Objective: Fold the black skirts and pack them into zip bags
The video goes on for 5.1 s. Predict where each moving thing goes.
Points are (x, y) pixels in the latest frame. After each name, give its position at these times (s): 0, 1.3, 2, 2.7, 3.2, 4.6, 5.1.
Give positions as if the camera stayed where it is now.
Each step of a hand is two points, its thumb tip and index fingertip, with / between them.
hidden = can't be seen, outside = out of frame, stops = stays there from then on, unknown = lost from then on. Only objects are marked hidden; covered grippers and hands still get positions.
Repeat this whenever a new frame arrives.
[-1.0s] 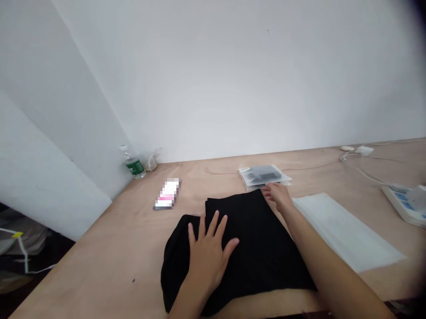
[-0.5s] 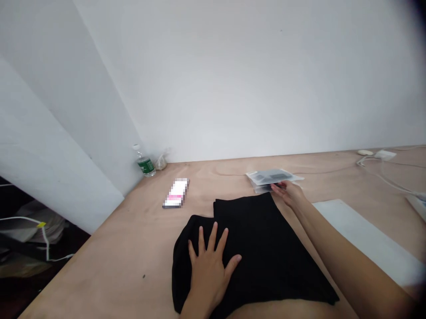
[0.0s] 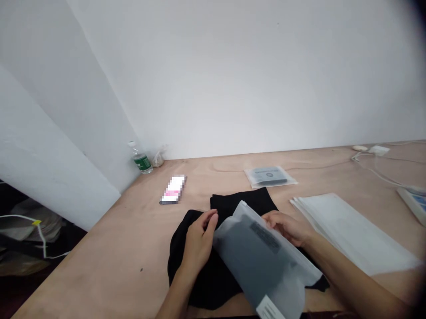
frosted zip bag: (265, 261) (243, 254) (263, 238) (257, 236) (363, 233) (358, 229) (358, 229)
black skirt: (258, 259) (237, 251) (264, 242) (250, 235) (243, 226) (251, 228) (246, 230)
left hand: (217, 216)/(220, 212) (210, 209)/(209, 219) (234, 224)/(236, 217) (237, 223)/(234, 227) (227, 237)/(232, 232) (227, 237)/(229, 234) (208, 215)/(215, 209)
right hand: (269, 226)/(269, 229) (274, 224)/(279, 232) (276, 231)/(265, 215) (277, 224)/(282, 233) (376, 209)/(376, 213) (283, 231)/(282, 206) (290, 210)/(281, 205)

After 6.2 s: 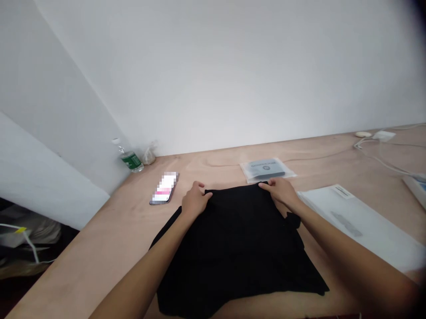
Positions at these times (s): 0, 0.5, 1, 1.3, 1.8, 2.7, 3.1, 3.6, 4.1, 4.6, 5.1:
frosted zip bag: (267, 169) (267, 169) (267, 169) (267, 169) (267, 169) (267, 169) (267, 169) (266, 163) (256, 268) (251, 275) (231, 261)
black skirt: (240, 222) (239, 230) (237, 245) (236, 251) (243, 294) stops
black skirt: (268, 172) (268, 172) (268, 172) (268, 172) (268, 172) (268, 172) (268, 172) (263, 164) (255, 270) (249, 277) (230, 261)
left hand: (211, 193)/(205, 188) (197, 223)/(199, 219) (160, 302)/(167, 286) (166, 270)/(164, 254) (216, 215)/(217, 197) (216, 206)/(214, 194) (223, 212)/(219, 197) (245, 262)/(241, 229) (211, 204)/(213, 201) (230, 215)/(223, 226) (207, 209)/(202, 219)
right hand: (259, 184)/(270, 191) (280, 222)/(278, 213) unknown

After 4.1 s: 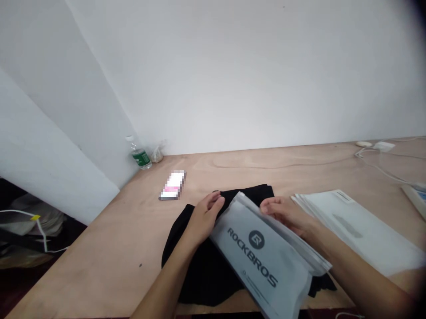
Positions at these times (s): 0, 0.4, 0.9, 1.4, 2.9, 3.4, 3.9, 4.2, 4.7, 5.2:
frosted zip bag: (265, 257) (260, 263) (241, 250) (239, 217) hidden (368, 227) stops
black skirt: (263, 260) (257, 266) (239, 251) (239, 219) (245, 229) (248, 227) (251, 226) (256, 233) (245, 235) (248, 227)
left hand: (223, 199)/(224, 197) (240, 210)/(233, 220) (218, 204)/(213, 213) (207, 198)/(210, 202) (234, 224)/(238, 212) (228, 224)/(218, 204) (227, 221)/(215, 201) (241, 258)/(243, 237) (187, 240)/(165, 226) (221, 212)/(228, 214)
right hand: (259, 215)/(262, 217) (240, 204)/(242, 212) (272, 219)/(274, 228) (289, 199)/(279, 205) unknown

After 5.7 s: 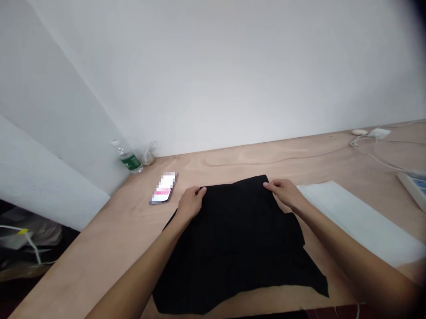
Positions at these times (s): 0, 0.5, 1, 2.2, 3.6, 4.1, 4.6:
black skirt: (236, 220) (237, 221) (237, 224) (230, 246) (233, 240) stops
left hand: (207, 191)/(206, 197) (211, 190)/(206, 194) (193, 226)/(193, 225) (163, 246)/(161, 242) (211, 193)/(206, 187) unknown
right hand: (264, 185)/(274, 194) (264, 185)/(271, 194) (290, 220)/(289, 216) (242, 252)/(240, 226) (258, 184)/(262, 181) (259, 182)/(263, 182) (270, 187)/(266, 182)

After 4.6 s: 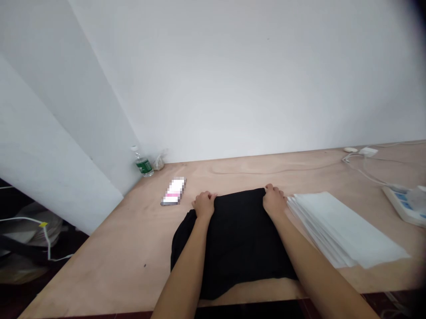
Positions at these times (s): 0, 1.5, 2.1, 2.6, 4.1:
right hand: (270, 193)/(267, 188) (249, 198)/(257, 189) (252, 202)/(258, 189) (269, 262)/(267, 231) (251, 198)/(249, 191)

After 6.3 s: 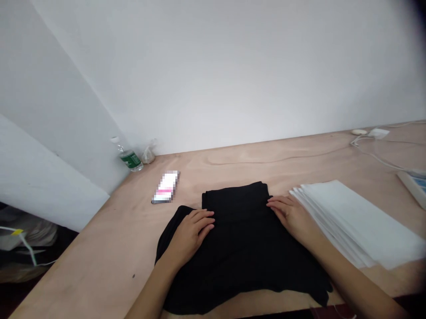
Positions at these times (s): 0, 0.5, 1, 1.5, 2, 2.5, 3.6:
black skirt: (240, 244) (237, 246) (236, 234) (234, 226) (232, 227) (235, 222) (245, 217)
left hand: (212, 225)/(217, 222) (180, 315)/(188, 284) (174, 255)/(176, 251) (174, 234)/(165, 218) (164, 234)/(157, 229) (165, 257)/(160, 268) (215, 240)/(206, 230)
right hand: (273, 207)/(266, 206) (314, 283)/(298, 254) (304, 235)/(296, 231) (295, 226)/(294, 210) (273, 232)/(268, 217) (204, 278)/(202, 241) (251, 245)/(236, 226)

